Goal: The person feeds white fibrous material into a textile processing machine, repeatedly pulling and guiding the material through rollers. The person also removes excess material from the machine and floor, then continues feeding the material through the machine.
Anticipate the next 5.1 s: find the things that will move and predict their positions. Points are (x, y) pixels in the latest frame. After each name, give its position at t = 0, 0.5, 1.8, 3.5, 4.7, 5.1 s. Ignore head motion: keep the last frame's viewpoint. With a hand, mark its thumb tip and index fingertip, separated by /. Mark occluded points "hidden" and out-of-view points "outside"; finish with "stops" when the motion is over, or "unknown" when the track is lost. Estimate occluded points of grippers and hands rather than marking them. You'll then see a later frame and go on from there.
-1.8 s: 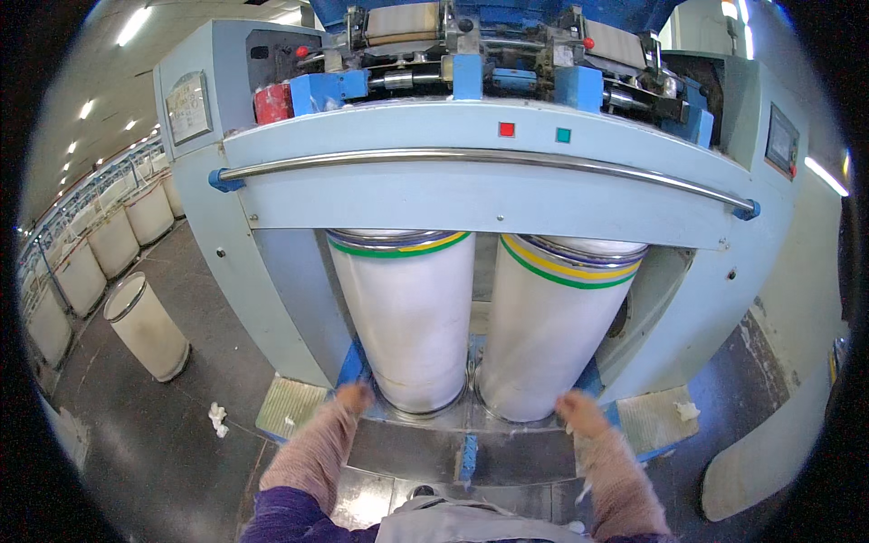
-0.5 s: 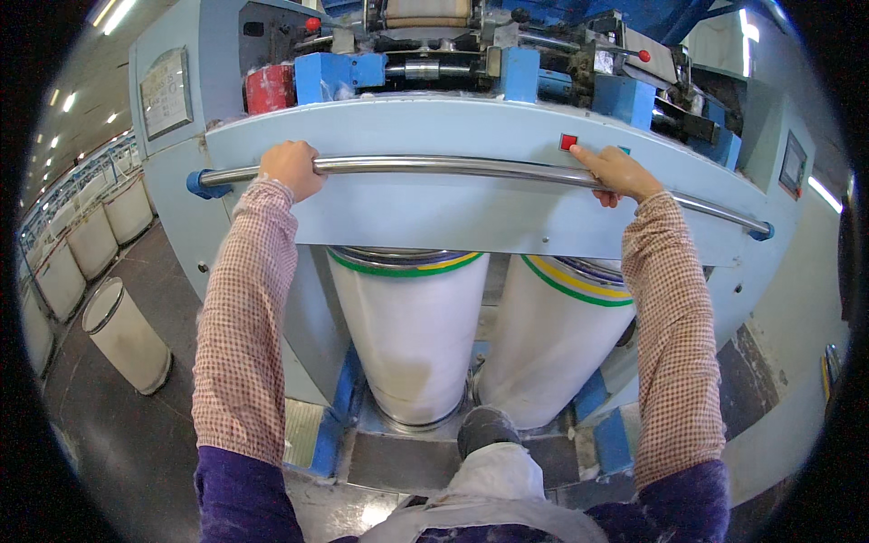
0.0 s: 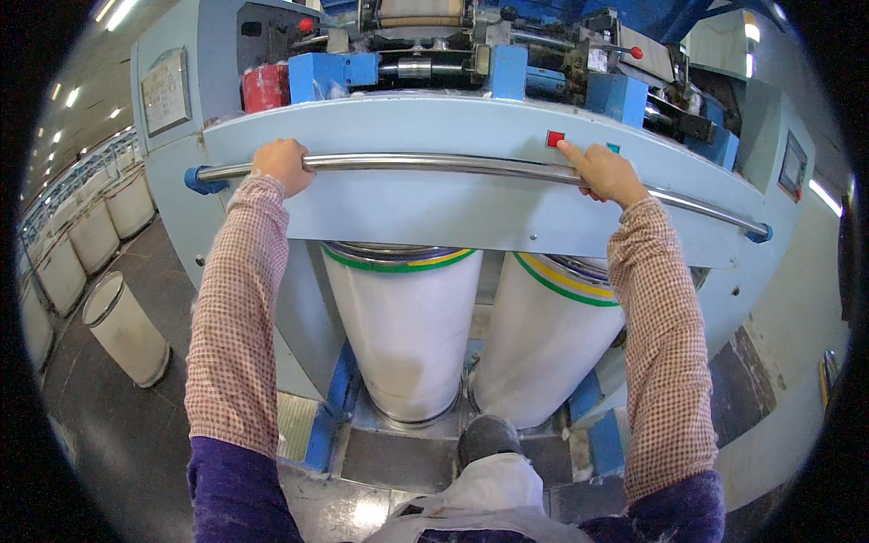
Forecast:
metal funnel guide plate: (418, 34) (418, 34) (418, 41) (422, 43) outside (370, 15)
left hand: (308, 171)/(302, 168) (303, 196)/(299, 191) (314, 211)/(302, 194) (409, 65)/(403, 60) (423, 33)/(441, 43) (381, 63)/(386, 76)
right hand: (564, 142)/(588, 190) (564, 171)/(585, 205) (447, 56)/(460, 48) (454, 38)/(457, 44) (523, 15)/(514, 19) (453, 4)/(464, 6)

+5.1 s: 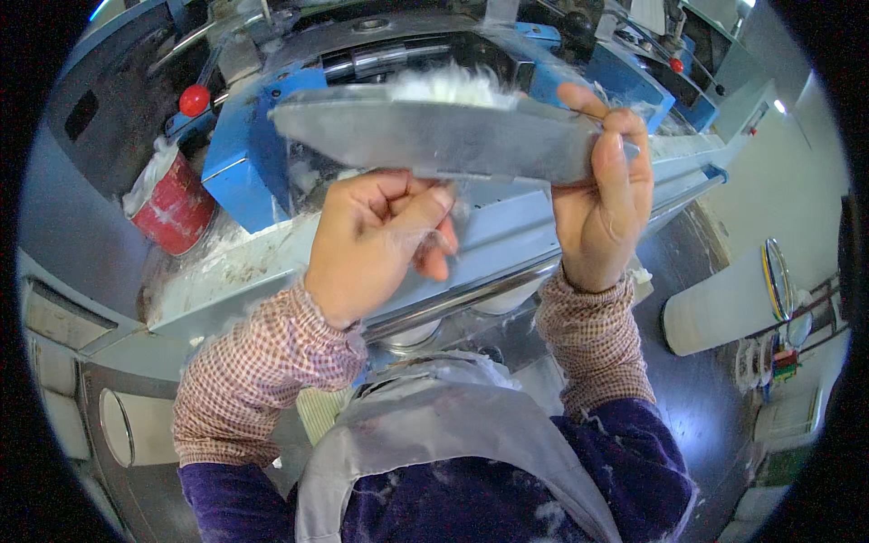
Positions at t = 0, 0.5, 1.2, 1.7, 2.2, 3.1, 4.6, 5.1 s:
metal funnel guide plate: (437, 136) (387, 255) (293, 268) (308, 270) (423, 213) (411, 163) (413, 174) (413, 174)
small white fiber clump: (451, 88) (405, 224) (342, 277) (417, 265) (652, 80) (606, 101) (606, 101) hidden
left hand: (445, 198)/(452, 211) (380, 291)/(389, 195) (300, 312)/(330, 232) (308, 297)/(326, 260) (363, 168)/(403, 190) (364, 148)/(377, 186) (394, 5)/(374, 22) outside/(338, 10)
right hand: (615, 143)/(611, 121) (607, 301)/(625, 237) (395, 308)/(343, 278) (465, 267)/(454, 235) (655, 99)/(663, 100) (501, 150)/(499, 141) (363, 23)/(366, 17) (333, 26)/(337, 15)

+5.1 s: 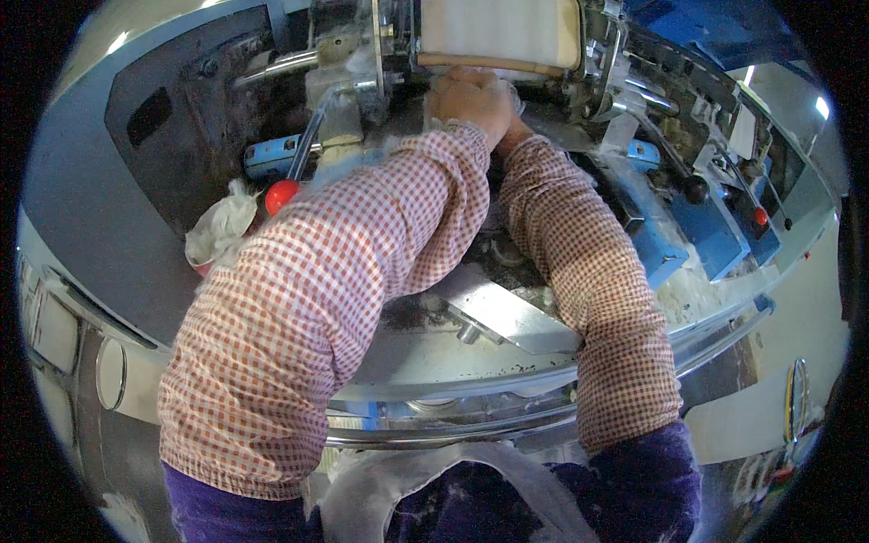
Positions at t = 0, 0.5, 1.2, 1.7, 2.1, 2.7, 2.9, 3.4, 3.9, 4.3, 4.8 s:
left hand: (486, 79)/(451, 83) (532, 75)/(499, 87) (492, 70)/(464, 78) (501, 73)/(479, 78) (561, 86)/(523, 98) (510, 76)/(485, 80) (507, 72)/(483, 78) (538, 84)/(518, 95) (518, 86)/(501, 95) (544, 84)/(517, 100) (579, 100)/(545, 114)
right hand: (442, 95)/(446, 83) (494, 90)/(508, 90) (456, 91)/(459, 87) (465, 88)/(474, 80) (518, 107)/(542, 103) (485, 94)/(482, 84) (485, 93)/(485, 82) (505, 103)/(519, 98) (500, 104)/(505, 99) (509, 98)/(520, 95) (533, 116)/(536, 111)

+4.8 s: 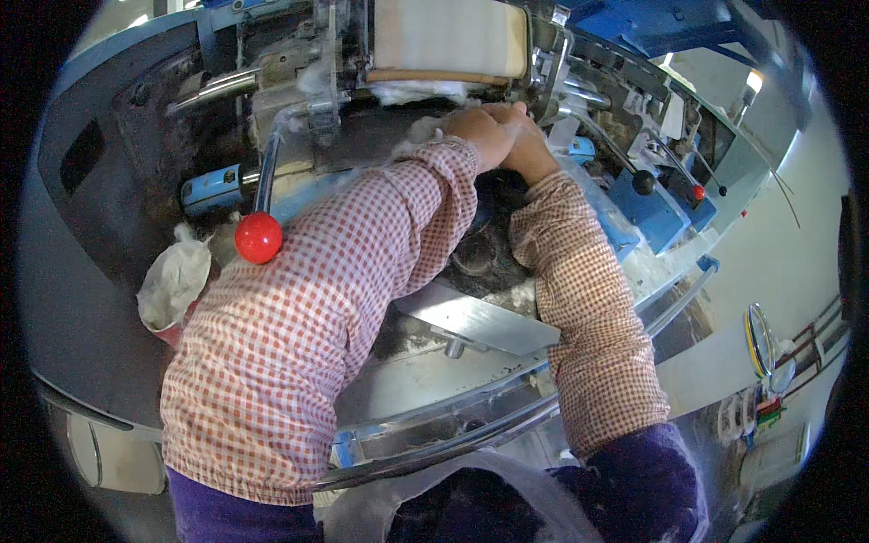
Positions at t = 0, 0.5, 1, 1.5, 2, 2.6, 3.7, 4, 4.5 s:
left hand: (524, 106)/(485, 121) (473, 111)/(449, 104) (461, 99)/(442, 109) (439, 97)/(424, 110) (426, 106)/(421, 123) (424, 100)/(415, 120) (439, 107)/(433, 120) (413, 105)/(412, 121) (433, 113)/(429, 126)
right hand: (475, 124)/(476, 118) (475, 116)/(482, 113) (458, 132)/(452, 106) (442, 96)/(429, 91) (420, 119)/(414, 108) (429, 106)/(425, 106) (438, 96)/(432, 104) (410, 101)/(405, 106) (439, 101)/(437, 109)

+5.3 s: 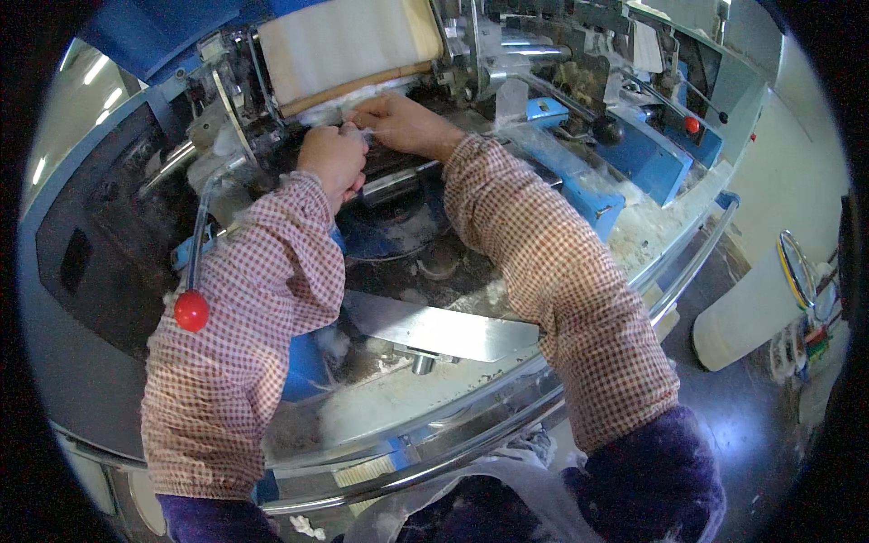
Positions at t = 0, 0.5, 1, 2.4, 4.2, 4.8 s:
wad of white fiber web: hidden hidden (348, 107) (364, 95) (366, 84) (376, 94)
left hand: (359, 124)/(360, 148) (355, 124)/(360, 138) (357, 153)/(377, 183) (344, 96)/(348, 98) (337, 81)/(341, 83) (354, 92)/(355, 88)
right hand: (348, 120)/(358, 132) (350, 115)/(351, 121) (343, 156)/(346, 158) (439, 203)/(433, 192) (628, 330)/(631, 311) (627, 323)/(628, 289)

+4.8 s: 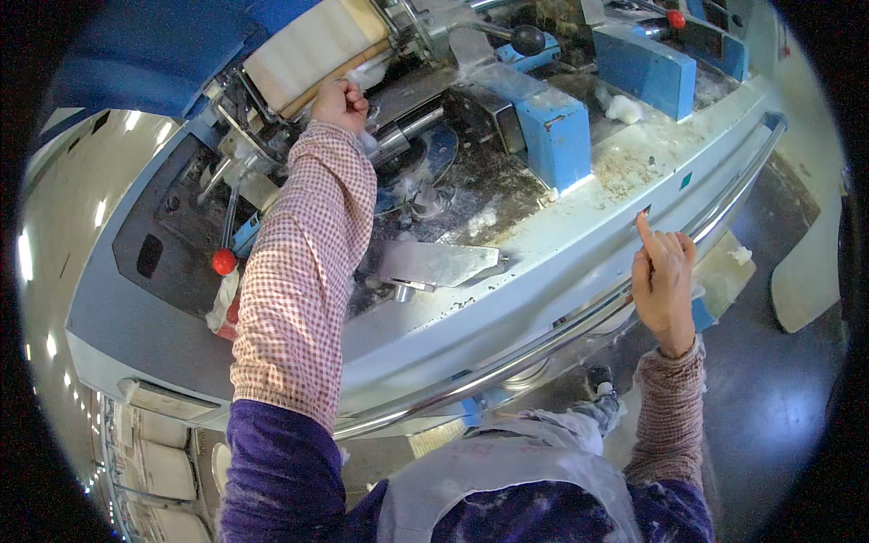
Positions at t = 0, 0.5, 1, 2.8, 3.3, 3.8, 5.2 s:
wad of white fiber web: (367, 77) (362, 84) (366, 100) (356, 100) (363, 99) (350, 94) (311, 80)
left hand: (348, 81)/(348, 78) (341, 101)/(341, 104) (313, 105)/(318, 107) (358, 96)/(360, 83) (340, 82)/(356, 76) (358, 100)/(361, 87) (311, 79)/(330, 78)
right hand: (649, 256)/(644, 217) (648, 258)/(645, 220) (429, 117)/(424, 79) (654, 250)/(646, 218) stops

